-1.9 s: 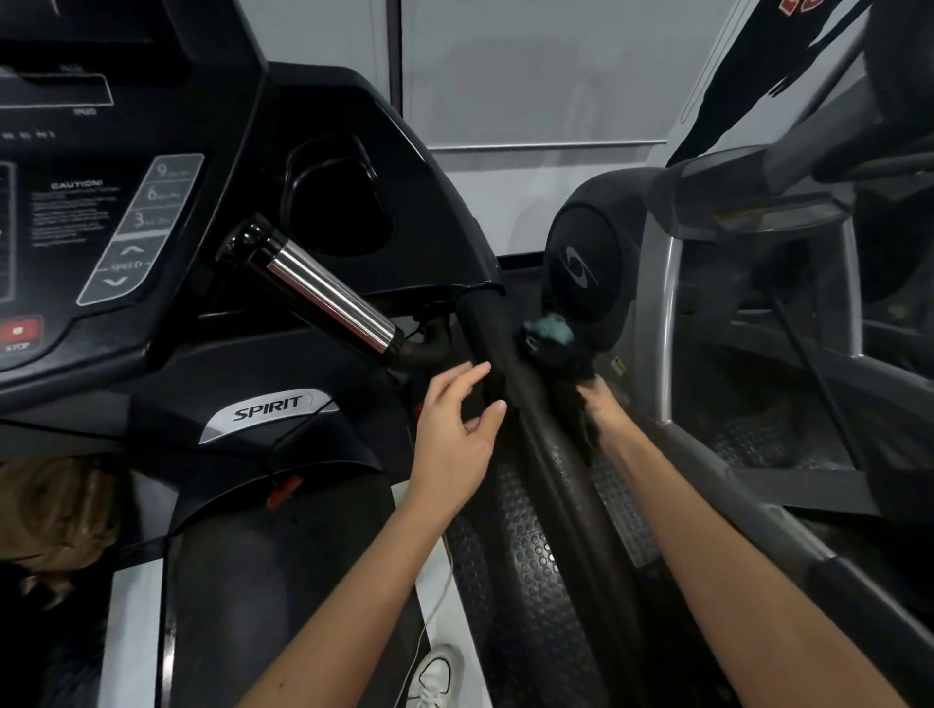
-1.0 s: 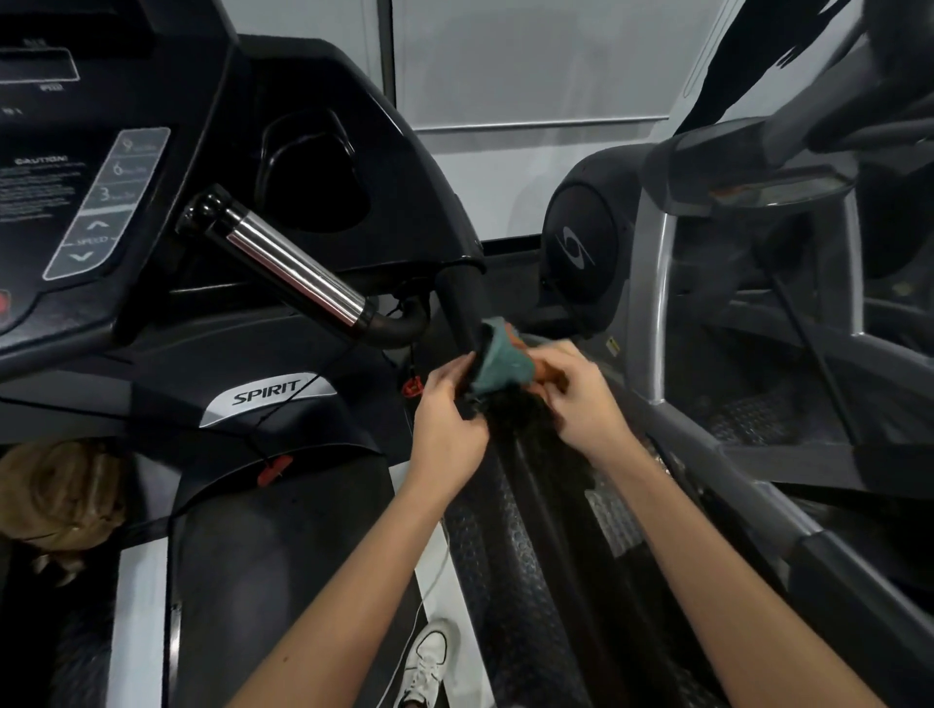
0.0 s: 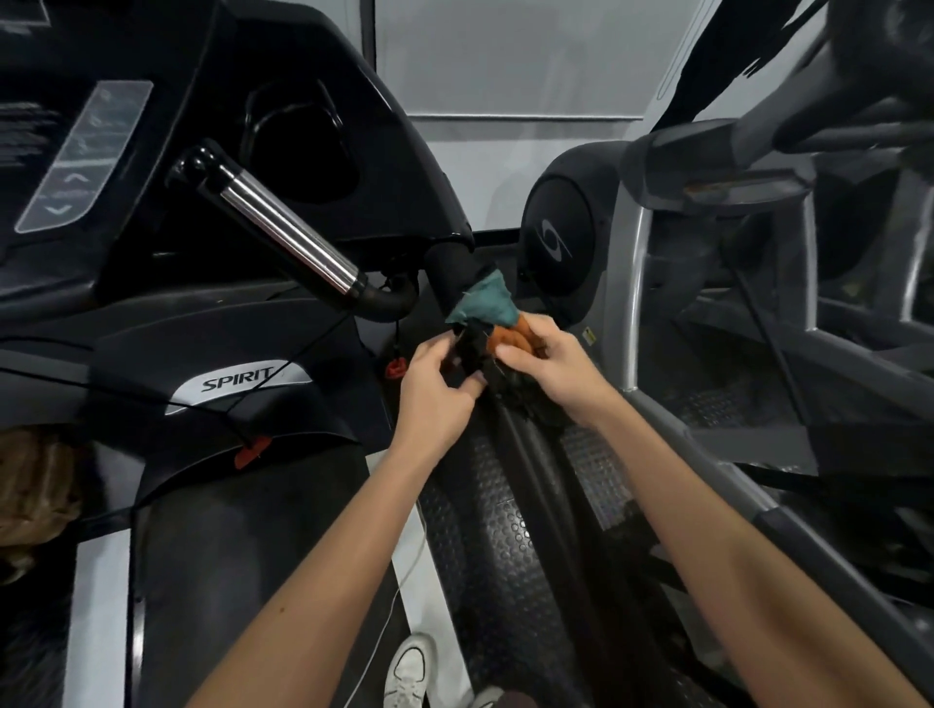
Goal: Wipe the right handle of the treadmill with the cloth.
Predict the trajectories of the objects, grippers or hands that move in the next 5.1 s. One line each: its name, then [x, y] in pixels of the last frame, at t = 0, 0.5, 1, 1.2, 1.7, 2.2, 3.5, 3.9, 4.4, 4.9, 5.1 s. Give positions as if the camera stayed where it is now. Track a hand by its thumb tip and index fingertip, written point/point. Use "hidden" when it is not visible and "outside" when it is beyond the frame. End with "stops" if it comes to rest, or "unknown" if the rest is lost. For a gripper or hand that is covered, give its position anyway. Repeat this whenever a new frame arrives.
orange, teal and green cloth: [489, 324] [482, 327] [512, 339] [494, 307] [494, 308] [544, 393] [562, 437] [530, 342] [512, 372] [542, 390] [521, 340]
left hand: [488, 372]/[467, 329] [474, 372]/[466, 334] [486, 371]/[465, 321] [485, 371]/[466, 320] [487, 376]/[469, 335] [474, 390]/[469, 340] [494, 411]/[476, 356] [508, 417]/[478, 359] stops
right hand: [495, 350]/[491, 314] [479, 375]/[484, 302] [513, 374]/[508, 336] [484, 341]/[486, 307] [485, 345]/[515, 278] [549, 431]/[537, 403] [568, 483]/[557, 451] [525, 365]/[510, 365] [509, 426]/[508, 369] [538, 431]/[531, 407] [508, 374]/[502, 357]

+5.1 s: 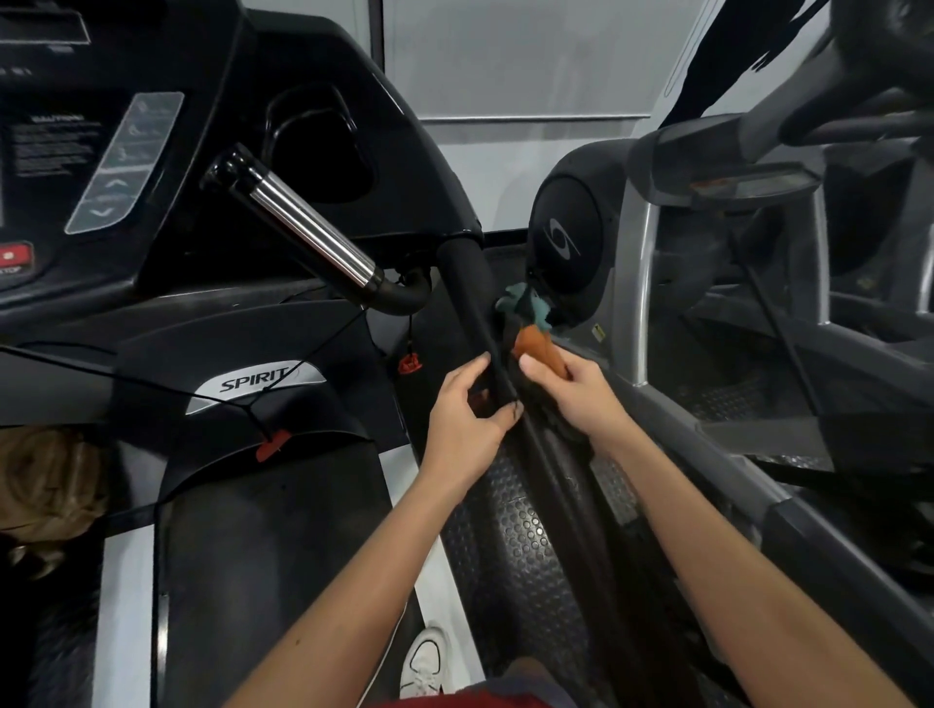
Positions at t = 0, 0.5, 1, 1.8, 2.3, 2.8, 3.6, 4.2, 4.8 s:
orange, teal and green cloth: [531, 330] [514, 355] [499, 330] [544, 404] [516, 354] [494, 326] [470, 374] [466, 351] [474, 351]
left hand: [520, 405]/[491, 350] [496, 392]/[486, 353] [542, 391]/[496, 299] [512, 426]/[526, 392] [521, 386]/[512, 350] [500, 361]/[470, 322] [495, 393]/[503, 386] [491, 362]/[493, 362] [503, 368]/[497, 351]
right hand: [519, 363]/[513, 347] [516, 392]/[516, 358] [592, 379]/[571, 344] [560, 429]/[551, 410] [564, 426]/[552, 409] [566, 422]/[553, 398] stops

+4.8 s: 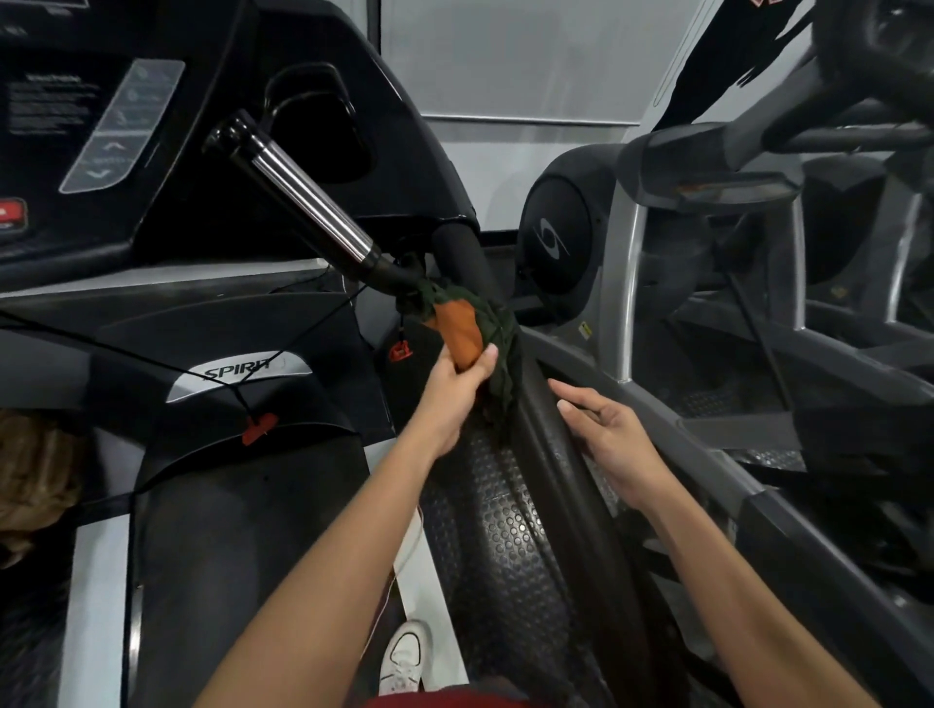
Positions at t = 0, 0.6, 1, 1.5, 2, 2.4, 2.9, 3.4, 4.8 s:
orange, teal and green cloth: [467, 333] [482, 325] [488, 358] [512, 365] [520, 373] [528, 398] [473, 380] [470, 359] [506, 362]
left hand: [495, 350]/[490, 334] [512, 355]/[468, 299] [504, 386]/[496, 352] [515, 396]/[511, 358] [515, 408]/[525, 375] [524, 437]/[536, 413] [485, 405]/[477, 374] [483, 364]/[485, 348] [555, 400]/[511, 331]
right hand: [555, 404]/[544, 381] [553, 403]/[543, 378] [554, 406]/[544, 380] [556, 407]/[543, 387] [557, 412]/[542, 392] [554, 421]/[540, 401] [556, 406]/[546, 381] [558, 406]/[546, 381] [623, 351]/[614, 331]

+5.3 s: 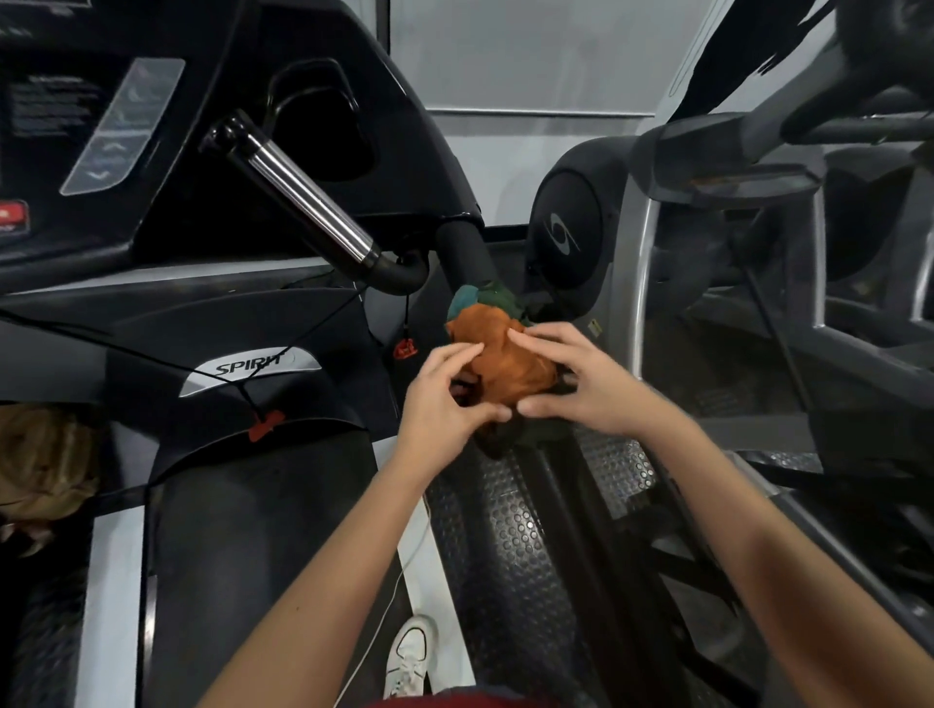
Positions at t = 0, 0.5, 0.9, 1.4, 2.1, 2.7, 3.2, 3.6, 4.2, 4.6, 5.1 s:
orange, teal and green cloth: [498, 350] [496, 341] [455, 242] [515, 356] [566, 406] [585, 424] [556, 389] [588, 485] [587, 520] [545, 461] [535, 425]
left hand: [514, 413]/[485, 338] [516, 401]/[486, 346] [455, 287]/[439, 255] [560, 386]/[548, 351] [524, 438]/[510, 391] [537, 468]/[517, 419] [539, 469]/[518, 419] [538, 472]/[518, 421] [502, 482]/[506, 443] [563, 539]/[526, 421] [554, 474]/[528, 390]
right hand: [517, 409]/[506, 334] [523, 401]/[510, 337] [472, 275]/[459, 243] [563, 407]/[551, 389] [582, 447]/[570, 430] [584, 463]/[569, 448] [560, 415]/[548, 399] [618, 541]/[608, 513] [603, 592]/[594, 532] [573, 561]/[548, 464] [547, 495]/[540, 402]

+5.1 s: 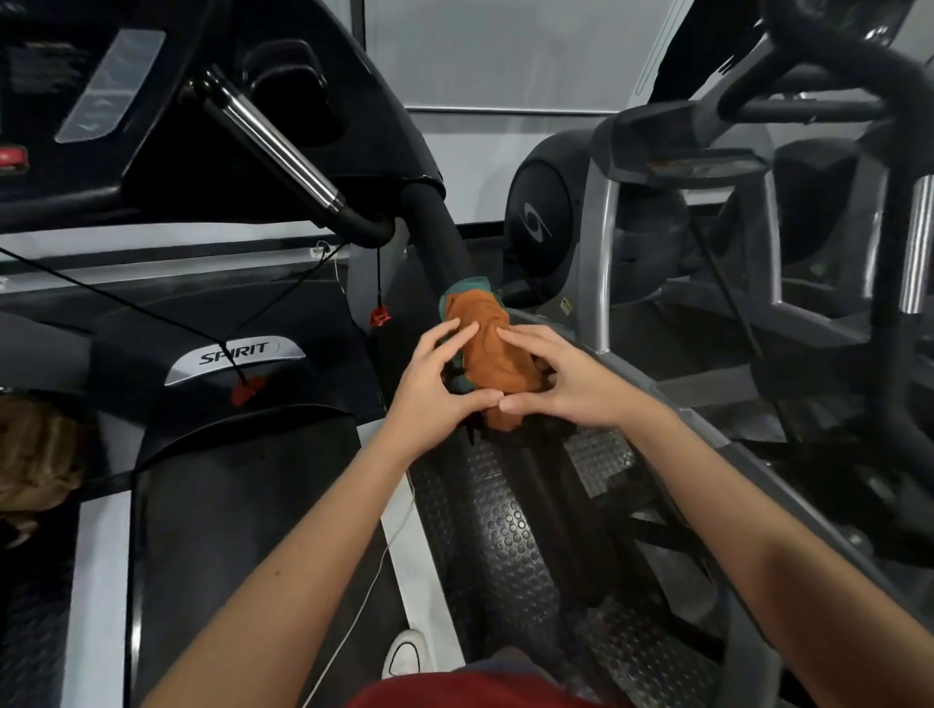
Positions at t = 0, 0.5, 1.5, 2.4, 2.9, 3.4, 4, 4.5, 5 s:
orange, teal and green cloth: [486, 347] [499, 373] [513, 421] [482, 359] [522, 454] [550, 503] [558, 514] [556, 429] [543, 385]
left hand: [502, 388]/[479, 319] [500, 405]/[489, 356] [514, 453]/[508, 404] [481, 381]/[468, 327] [502, 473]/[508, 446] [553, 545]/[529, 488] [562, 569]/[547, 522] [544, 432]/[518, 384] [517, 480]/[499, 429]
right hand: [495, 403]/[492, 332] [517, 427]/[502, 360] [536, 454]/[520, 400] [489, 378]/[488, 326] [544, 468]/[528, 449] [570, 539]/[559, 499] [585, 570]/[578, 522] [585, 477]/[569, 446] [553, 417]/[541, 396]

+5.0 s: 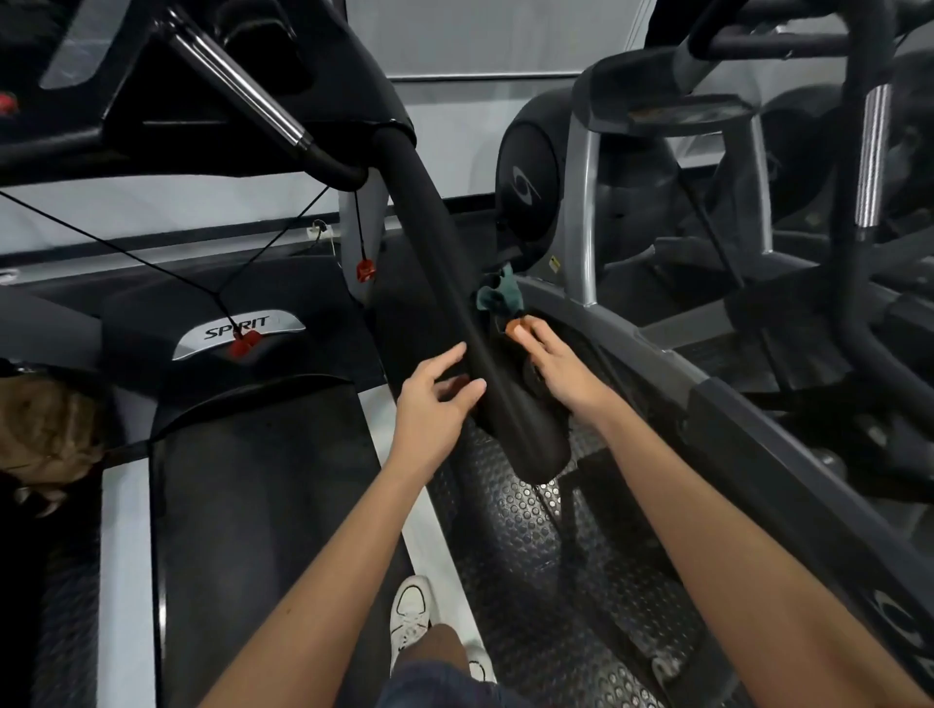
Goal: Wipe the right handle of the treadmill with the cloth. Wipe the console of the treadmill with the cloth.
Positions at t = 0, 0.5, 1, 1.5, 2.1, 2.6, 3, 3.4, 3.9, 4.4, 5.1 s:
orange, teal and green cloth: [505, 304] [506, 348] [539, 364] [494, 366] [517, 386] [502, 393] [494, 355] [463, 300] [402, 169] [386, 113] [263, 82]
left hand: [481, 387]/[465, 344] [474, 390]/[472, 353] [466, 372]/[465, 342] [532, 437]/[462, 347] [541, 428]/[497, 376] [548, 433]/[505, 400] [531, 408]/[510, 339] [467, 324]/[447, 281] [401, 187]/[387, 160] [381, 116]/[374, 84] outside
right hand: [513, 330]/[506, 317] [510, 379]/[512, 338] [540, 390]/[532, 370] [550, 384]/[535, 345] [557, 387]/[541, 394] [561, 395]/[542, 391] [562, 361]/[562, 318] [473, 319]/[472, 281] [410, 185]/[413, 162] [396, 107]/[394, 92] [263, 100]/[280, 105]

